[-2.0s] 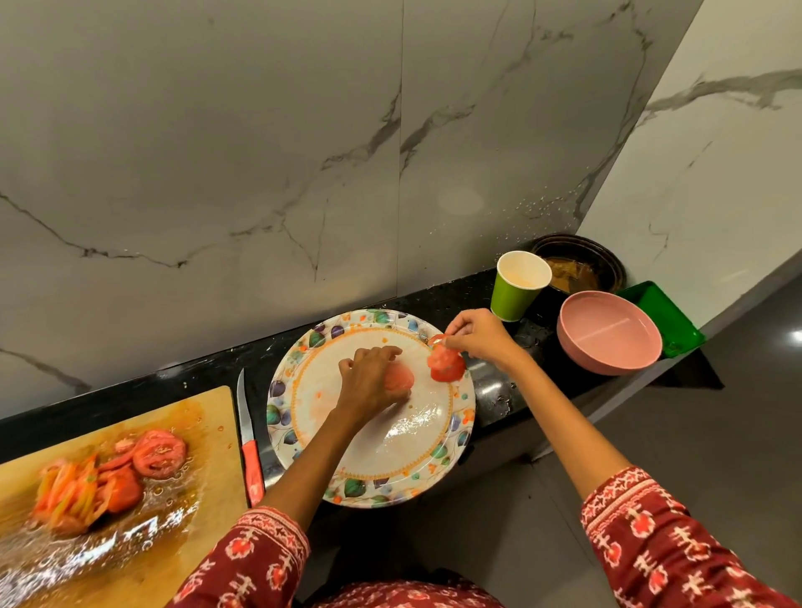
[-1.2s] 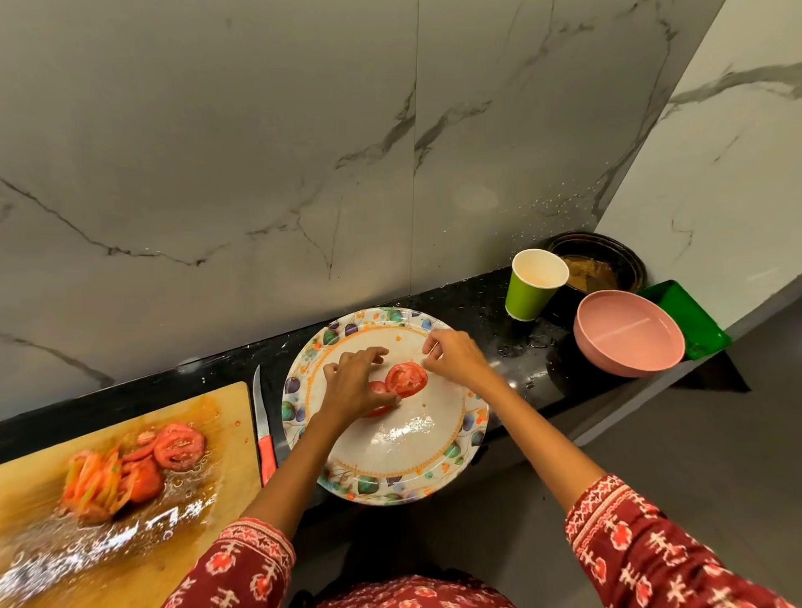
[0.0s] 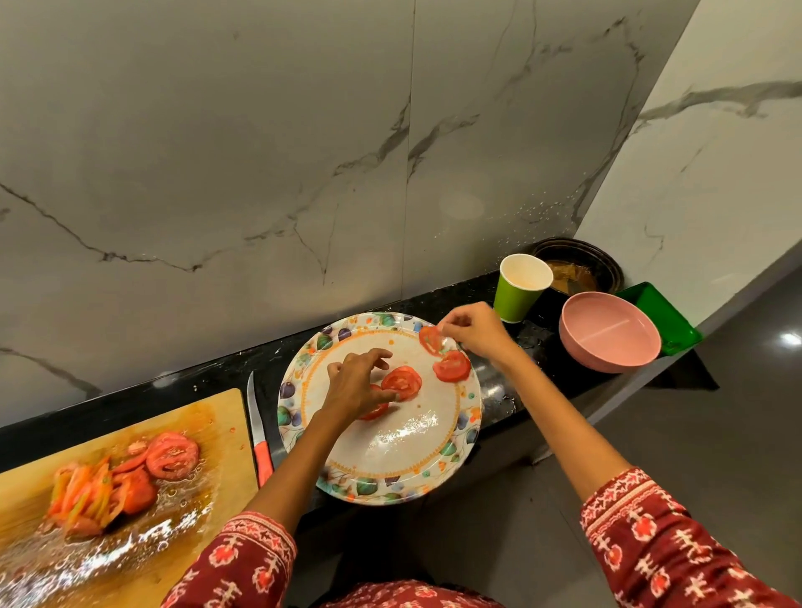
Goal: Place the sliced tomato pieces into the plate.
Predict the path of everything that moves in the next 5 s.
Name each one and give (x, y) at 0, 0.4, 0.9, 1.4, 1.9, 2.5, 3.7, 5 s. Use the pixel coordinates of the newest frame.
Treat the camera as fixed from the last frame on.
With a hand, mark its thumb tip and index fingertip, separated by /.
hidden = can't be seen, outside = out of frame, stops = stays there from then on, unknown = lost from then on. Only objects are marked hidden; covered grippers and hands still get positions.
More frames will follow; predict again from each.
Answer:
red tomato slice: (431, 340) (444, 353) (451, 365) stops
red tomato slice: (401, 382) (401, 382) (401, 382) (401, 382) (399, 382) (437, 346) hidden hidden
red tomato slice: hidden hidden hidden hidden hidden (403, 382) (401, 382) (411, 397)
seedy tomato slice: (373, 409) (373, 409) (373, 409) (373, 409) (373, 409) (373, 409) (373, 409) (355, 410)
left hand: (402, 387)/(390, 350) (419, 379)/(412, 348) (430, 368)/(428, 350) (353, 367)/(363, 355) (353, 376)/(362, 363) (363, 370)/(370, 357) (360, 370)/(368, 359) (352, 391)/(357, 384)
right hand: (439, 329)/(437, 330) (454, 343)/(450, 345) (467, 354)/(474, 364) (402, 383)/(416, 368) (405, 392)/(410, 376) (432, 340)/(435, 349) (399, 386)/(391, 358) (398, 392)/(390, 380)

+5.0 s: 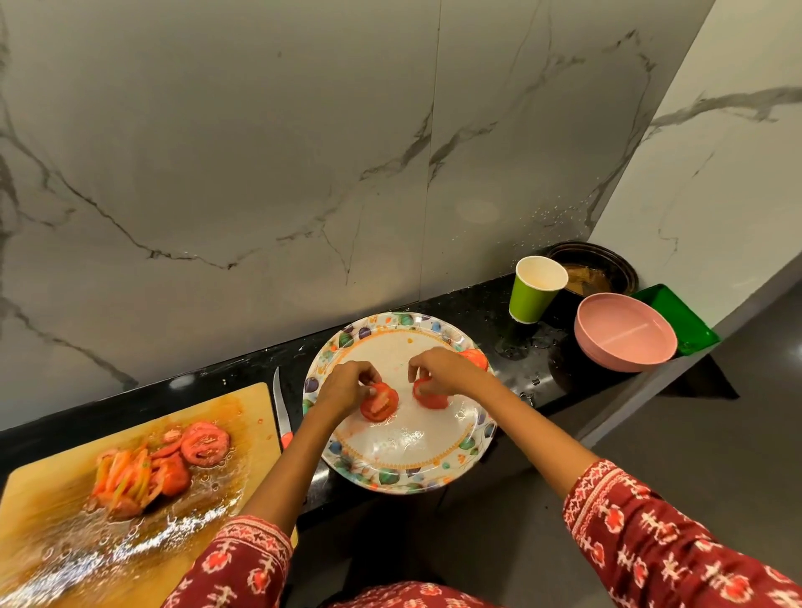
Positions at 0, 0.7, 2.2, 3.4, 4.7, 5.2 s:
red tomato slice: (430, 392) (460, 367) hidden hidden hidden hidden
seedy tomato slice: (378, 401) (438, 373) hidden hidden hidden hidden
bunch of overlapping tomato slices: hidden (450, 371) (457, 367) (464, 363) (469, 361) (465, 354)
left hand: (373, 387)/(378, 380) (443, 353)/(447, 355) (454, 382)/(438, 343) (472, 371)/(461, 339) (479, 373)/(467, 345) (479, 366)/(466, 339)
right hand: (418, 387)/(409, 377) (461, 355)/(468, 357) (479, 372)/(473, 348) (483, 361)/(476, 330) (481, 357)/(475, 351) (476, 349)/(472, 345)

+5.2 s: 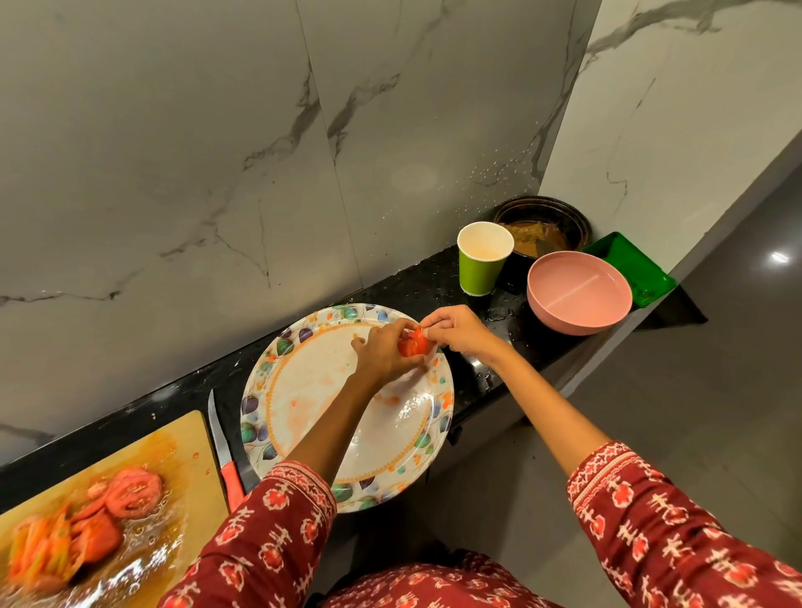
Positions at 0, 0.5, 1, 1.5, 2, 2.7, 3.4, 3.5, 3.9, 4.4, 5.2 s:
bunch of overlapping tomato slices: (415, 342) (417, 348) (411, 349) (411, 354) (397, 356) (404, 357) (403, 358) (407, 356) (409, 355) (421, 345) (417, 346)
left hand: (430, 354)/(415, 325) (432, 361)/(412, 320) (419, 360)/(405, 330) (416, 369)/(400, 326) (398, 370)/(384, 333) (400, 369)/(388, 340) (397, 377)/(385, 339) (391, 373)/(383, 341) (405, 378)/(388, 340) (429, 355)/(410, 326) (427, 352)/(403, 324)
right hand: (425, 336)/(420, 332) (426, 338)/(429, 327) (412, 362)/(410, 334) (416, 358)/(417, 335) (405, 358)/(414, 340) (418, 346)/(410, 327) (415, 361)/(410, 330) (423, 362)/(416, 328) (436, 359)/(426, 327) (432, 349)/(425, 324) (432, 341)/(423, 331)

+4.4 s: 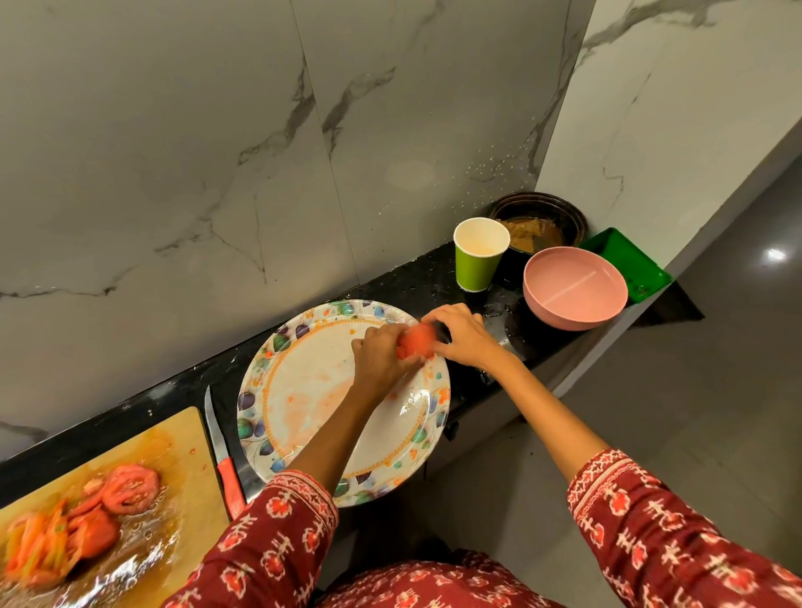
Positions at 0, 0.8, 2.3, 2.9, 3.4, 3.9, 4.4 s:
bunch of overlapping tomato slices: (417, 341) (414, 342) (398, 352) stops
small round tomato slice: hidden hidden hidden hidden hidden (110, 493) outside
left hand: (425, 351)/(406, 322) (423, 348)/(399, 320) (386, 366)/(377, 340) (325, 380)/(323, 361) (100, 509)/(98, 483) outside outside
right hand: (428, 344)/(421, 319) (429, 336)/(419, 326) (422, 330)/(422, 325) (410, 328)/(400, 324) (177, 452)/(170, 438) (112, 490)/(123, 475) outside/(3, 498)

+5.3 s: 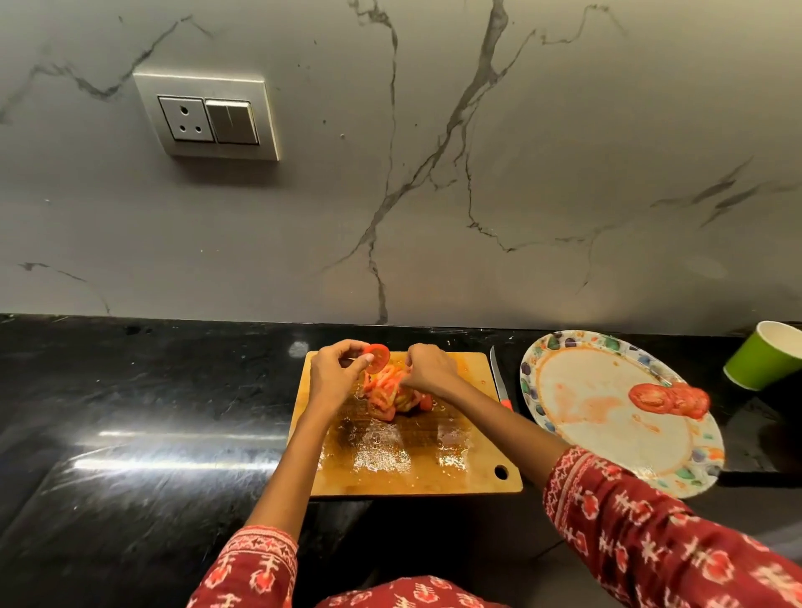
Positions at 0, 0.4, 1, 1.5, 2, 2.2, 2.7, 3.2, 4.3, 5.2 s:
small round tomato slice: (376, 357) (377, 362) (403, 360) (491, 373) (599, 383) (608, 383) (650, 392) (653, 400) (639, 394) (639, 394)
orange tomato ring: hidden hidden (444, 361) (548, 394) (659, 388) (648, 390) (656, 399) stops
left hand: (368, 354)/(366, 344) (370, 358)/(368, 349) (394, 359)/(394, 348) (481, 371)/(482, 362) (586, 379)/(589, 372) (596, 376)/(597, 369) (646, 379)/(646, 375) (661, 421)/(638, 369) (577, 388)/(570, 367) (371, 383)/(373, 373)
right hand: (400, 377)/(408, 365) (397, 373)/(399, 379) (452, 353)/(453, 355) (554, 391)/(553, 387) (667, 385)/(665, 386) (659, 387)/(663, 391) (687, 379)/(683, 392) (692, 375)/(684, 383) (638, 373)/(631, 379) (431, 382)/(439, 362)

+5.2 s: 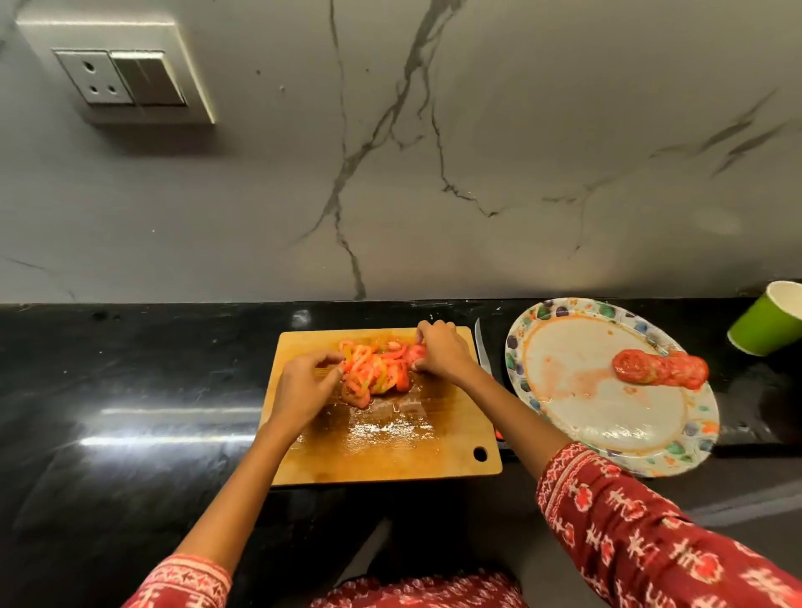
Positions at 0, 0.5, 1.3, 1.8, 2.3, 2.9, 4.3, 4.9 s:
pinkish red tomato slice: (416, 355) (422, 357) (425, 355) (438, 356) (452, 359) (449, 374) (642, 363) (642, 364)
small tomato piece: hidden hidden hidden (387, 353) (421, 359) (427, 380) (576, 365) (614, 365)
left hand: (341, 367)/(344, 355) (347, 355)/(352, 342) (368, 341)/(370, 334) (387, 348)/(387, 345) (419, 353)/(421, 350) (426, 375)/(428, 370) (574, 360)/(577, 359) (614, 356)/(611, 354)
right hand: (410, 360)/(418, 339) (423, 351)/(424, 347) (413, 335)/(406, 331) (432, 352)/(434, 350) (464, 360)/(459, 355) (451, 372)/(459, 364) (652, 364)/(644, 358) (678, 363)/(656, 356)

